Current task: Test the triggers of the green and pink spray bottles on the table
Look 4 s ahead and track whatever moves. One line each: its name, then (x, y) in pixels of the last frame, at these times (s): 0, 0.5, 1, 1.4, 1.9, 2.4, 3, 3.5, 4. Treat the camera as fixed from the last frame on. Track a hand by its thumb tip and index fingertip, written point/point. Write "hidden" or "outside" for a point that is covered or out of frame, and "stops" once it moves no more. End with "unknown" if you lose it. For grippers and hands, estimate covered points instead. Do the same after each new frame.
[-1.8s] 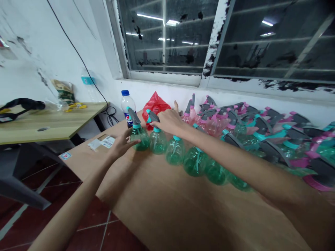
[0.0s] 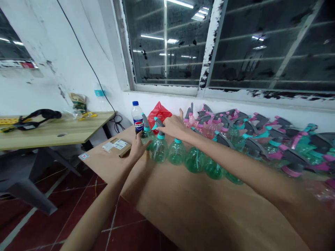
green spray bottle with grey trigger head: (160, 144) (162, 142) (168, 160) (237, 213) (276, 229) (307, 216) (310, 214) (305, 214) (307, 214)
right hand: (156, 126)/(165, 131) (159, 128)/(167, 132) (166, 143)/(177, 148) outside/(241, 175) (282, 217)/(270, 191) (312, 202)/(312, 197) (309, 194)/(305, 195) (302, 197)/(290, 186) (303, 199)/(287, 177)

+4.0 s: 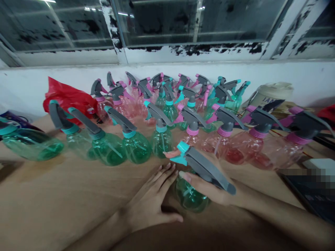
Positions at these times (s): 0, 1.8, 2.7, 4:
right hand: (182, 176)/(168, 157) (186, 177)/(178, 166) (183, 176)/(174, 159) (179, 179)/(171, 157)

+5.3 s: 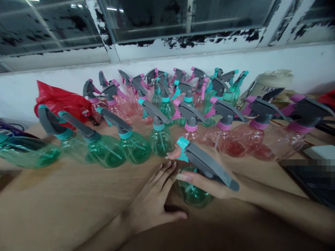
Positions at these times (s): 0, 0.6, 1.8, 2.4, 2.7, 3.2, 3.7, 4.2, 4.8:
green spray bottle with grey trigger head: (195, 180) (187, 194) (24, 196) (45, 160) (51, 155) (52, 149) stops
green spray bottle with grey trigger head: (73, 143) (73, 143) (73, 143) (73, 143) (75, 153) (64, 167) (98, 217) (169, 204) (180, 212)
left hand: (186, 218)/(180, 167) (186, 227)/(178, 170) (25, 206)/(13, 191) (48, 167)/(32, 157) (53, 161)/(39, 152) (24, 185)/(11, 172) (99, 250)/(89, 205) (177, 238)/(159, 191) (162, 226)/(149, 187)
right hand: (178, 178)/(176, 166) (173, 192)/(160, 169) outside (23, 129)/(64, 120) (33, 133)/(69, 130) (13, 146)/(50, 143) outside/(63, 224) (141, 250)/(133, 175) (159, 211)/(137, 206)

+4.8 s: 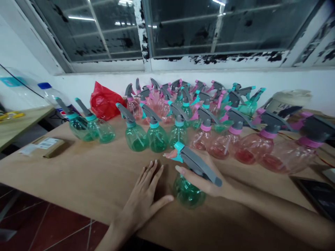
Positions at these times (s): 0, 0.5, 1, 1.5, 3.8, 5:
left hand: (171, 199)/(165, 167) (172, 194)/(167, 168) (170, 193)/(166, 167) stops
right hand: (178, 170)/(167, 161) (177, 177)/(170, 163) (176, 170)/(175, 169) (179, 171)/(172, 158) (178, 169)/(172, 156) (177, 169)/(176, 161)

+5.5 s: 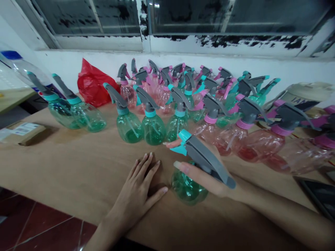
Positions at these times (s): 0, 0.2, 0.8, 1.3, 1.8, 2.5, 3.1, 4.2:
green spray bottle with grey trigger head: (191, 174) (191, 176) (196, 177) (192, 179) (182, 182) (94, 189) (87, 151) (106, 122)
left hand: (164, 188)/(161, 162) (164, 188)/(162, 163) outside/(212, 230) (160, 215)/(167, 191) (170, 216)/(164, 174) (116, 200)/(98, 169) (89, 162)/(80, 142) (109, 132)/(98, 114)
right hand: (177, 168)/(171, 151) (175, 168)/(170, 150) (178, 159)/(180, 160) (176, 167)/(171, 149) (168, 172)/(161, 151) (17, 196)/(52, 159) (67, 126)/(73, 113) (119, 104)/(130, 100)

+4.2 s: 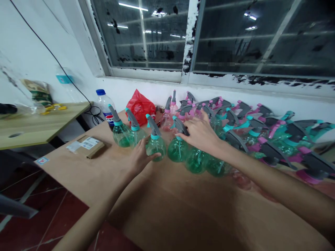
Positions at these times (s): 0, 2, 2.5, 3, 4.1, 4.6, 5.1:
green spray bottle with grey trigger head: (155, 143) (158, 136) stops
green spray bottle with grey trigger head: (178, 144) (275, 231) (271, 225) hidden (273, 218) (269, 215) (269, 216)
left hand: (159, 153)/(152, 137) (197, 165)/(185, 153) (201, 186)/(194, 168) (236, 231)/(228, 194) (221, 218)/(216, 191) stops
right hand: (178, 134)/(184, 129) (317, 238)/(304, 220) outside/(280, 195) unknown

